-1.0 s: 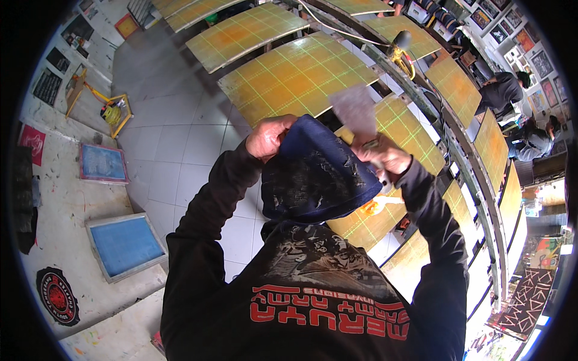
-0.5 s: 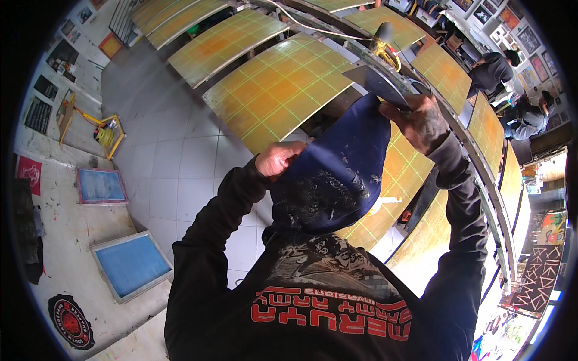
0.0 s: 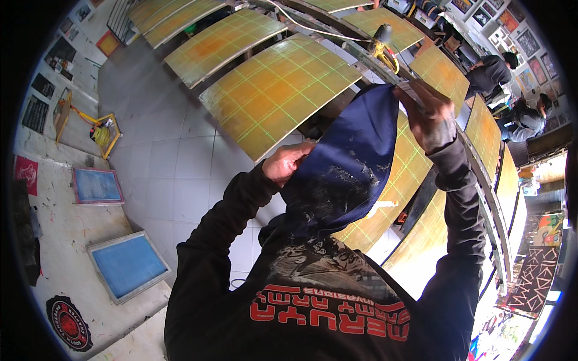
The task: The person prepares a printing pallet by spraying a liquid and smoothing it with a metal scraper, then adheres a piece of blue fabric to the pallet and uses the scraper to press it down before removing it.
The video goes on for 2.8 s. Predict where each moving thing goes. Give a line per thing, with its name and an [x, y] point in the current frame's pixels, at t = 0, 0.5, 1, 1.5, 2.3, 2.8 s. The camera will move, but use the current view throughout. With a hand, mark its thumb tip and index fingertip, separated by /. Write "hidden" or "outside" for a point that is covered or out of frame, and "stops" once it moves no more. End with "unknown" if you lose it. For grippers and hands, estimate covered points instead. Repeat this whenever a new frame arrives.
navy blue fabric piece: [343, 167] [360, 161] [370, 160] [377, 151] [424, 102] [448, 97]
metal scraper: [411, 96] [454, 76] [448, 61] [473, 56] hidden hidden
left hand: [313, 170]/[328, 150] [320, 167]/[343, 160] [327, 160]/[347, 161] [323, 148]/[339, 135] [325, 124]/[348, 124] [337, 111]/[377, 127]
right hand: [402, 98]/[401, 88] [420, 82]/[414, 80] [415, 88]/[418, 81] [437, 61]/[430, 52] unknown

